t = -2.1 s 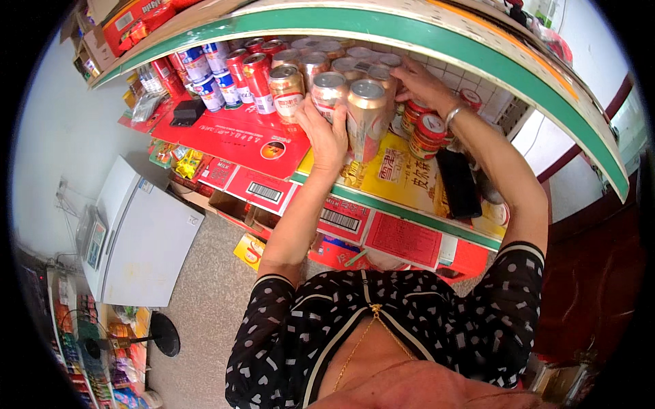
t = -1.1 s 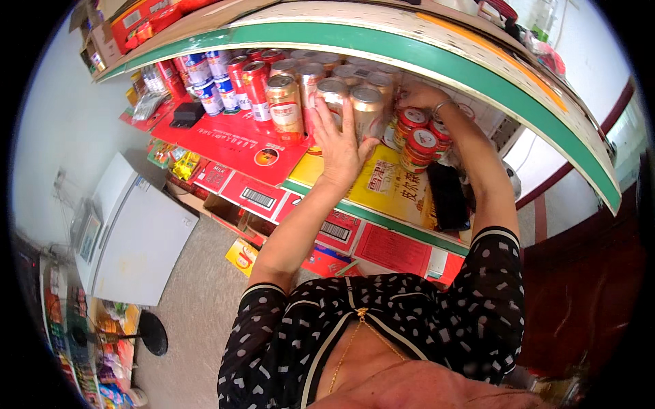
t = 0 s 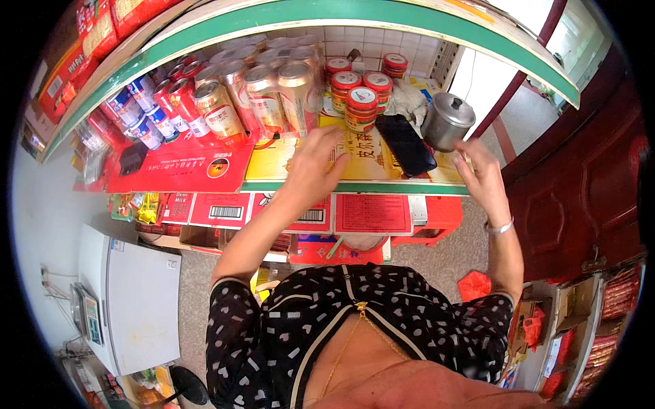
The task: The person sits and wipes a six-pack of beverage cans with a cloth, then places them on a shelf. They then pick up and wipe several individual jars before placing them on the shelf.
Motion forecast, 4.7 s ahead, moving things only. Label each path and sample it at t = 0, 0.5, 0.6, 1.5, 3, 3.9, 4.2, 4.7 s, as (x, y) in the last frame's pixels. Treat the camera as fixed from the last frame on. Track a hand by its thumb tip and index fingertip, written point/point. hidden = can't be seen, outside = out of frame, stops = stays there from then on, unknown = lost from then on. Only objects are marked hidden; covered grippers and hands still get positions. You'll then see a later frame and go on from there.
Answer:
grey-white cloth: (408, 101) (409, 107) (406, 105) (435, 104) (239, 234) (255, 195) (255, 200) (249, 217)
red-lidded chili sauce jar: (360, 108) (360, 108) (360, 108) (362, 104) hidden (240, 217) (229, 206) (217, 181)
left hand: (345, 155)/(341, 132) (338, 166)/(335, 148) (313, 166)/(307, 151) (376, 115)/(350, 88) (277, 209)/(217, 173) (203, 201)/(248, 171) (265, 208)/(213, 178) (203, 193)/(206, 165)
right hand: (457, 160)/(458, 146) (407, 99)/(409, 89) (406, 88)/(403, 85) (487, 71)/(479, 57) (262, 228)/(230, 177) (254, 179)/(225, 155) (234, 161)/(215, 152) (246, 167)/(246, 119)

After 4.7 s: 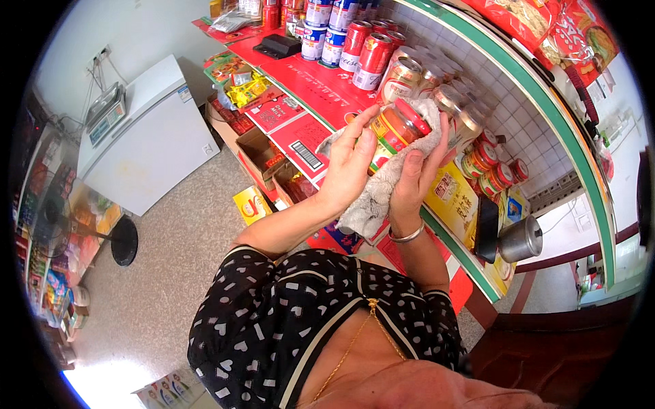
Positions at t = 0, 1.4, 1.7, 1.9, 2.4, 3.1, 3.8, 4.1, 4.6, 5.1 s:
grey-white cloth: (387, 179) (378, 178) (400, 135) (321, 139) (358, 134) (377, 171) (361, 201) (397, 202) (513, 320) (508, 303)
red-lidded chili sauce jar: (395, 133) (315, 106) (337, 114) (331, 95) (332, 119) (352, 136) (362, 138) (394, 154) (470, 188) (467, 180)
left hand: (372, 129)/(379, 113) (288, 96)/(304, 76) (315, 95)/(330, 92) (325, 102)/(343, 99) (318, 100)/(338, 98) (316, 108)/(329, 92) (336, 106)/(351, 104) (391, 136)/(392, 116) (471, 202)/(476, 166) (487, 169)/(498, 140)
right hand: (423, 146)/(440, 116) (423, 149)/(402, 133) (374, 140)/(379, 96) (336, 143)/(349, 105) (361, 136)/(372, 105) (367, 106)/(368, 81) (359, 146)/(368, 127) (398, 184)/(413, 162) (530, 329)/(528, 297) (519, 311)/(519, 290)

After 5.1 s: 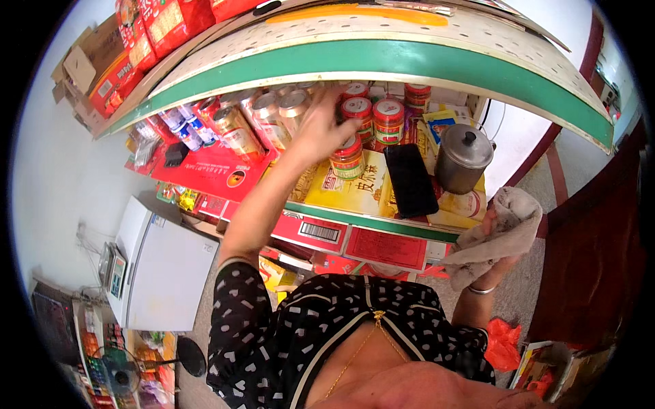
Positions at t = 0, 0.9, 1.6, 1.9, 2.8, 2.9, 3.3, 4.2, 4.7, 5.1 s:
grey-white cloth: (498, 235) (493, 236) (270, 325) (258, 333) (272, 295) (283, 286) (300, 285) (468, 270) (517, 274) (500, 296)
red-lidded chili sauce jar: (357, 116) (354, 94) (215, 303) (228, 283) (245, 264) (247, 261) (256, 251) (338, 155) (340, 154) (345, 159)
left hand: (357, 127)/(349, 90) (354, 80)/(344, 61) (231, 310)/(213, 272) (238, 294)/(203, 241) (305, 292)/(276, 255) (301, 290)/(270, 252) (286, 239)/(249, 202) (356, 151)/(315, 128) (353, 163)/(319, 128) (389, 135)/(370, 90)
right hand: (516, 238)/(506, 210) (506, 219)/(501, 202) (236, 271)/(229, 241) (234, 281)/(228, 269) (264, 269)/(252, 245) (275, 253)/(259, 237) (311, 259)/(298, 242) (491, 250)/(474, 234) (535, 262)/(527, 248) (524, 278)/(516, 272)

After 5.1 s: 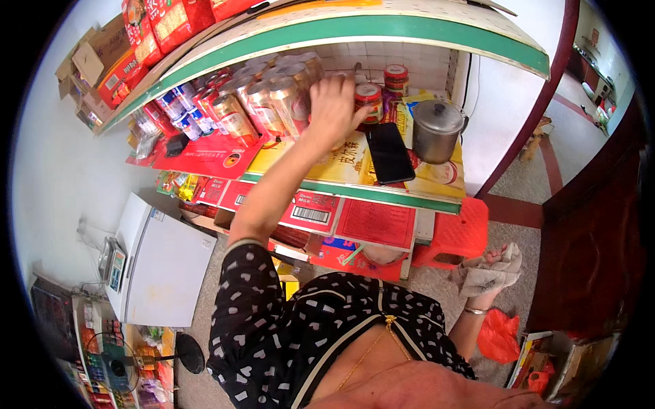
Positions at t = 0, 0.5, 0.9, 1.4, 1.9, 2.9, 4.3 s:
grey-white cloth: (491, 273) (495, 296) (491, 274) (493, 277) (487, 271) (478, 298) (469, 148)
black smartphone: (389, 152) (389, 152) (389, 152) (389, 152) (391, 154) (337, 235) (408, 217)
left hand: (369, 114)/(351, 74) (383, 102)/(369, 76) (386, 98)/(367, 76) (380, 103)/(361, 82) (415, 158)/(391, 131) (303, 261)/(320, 230) (423, 161)/(389, 122)
right hand: (514, 254)/(505, 248) (523, 274)/(510, 274) (525, 251)/(510, 252) (523, 250)/(510, 255) (517, 240)/(503, 244) (507, 269)/(490, 273) (465, 124)/(456, 121)

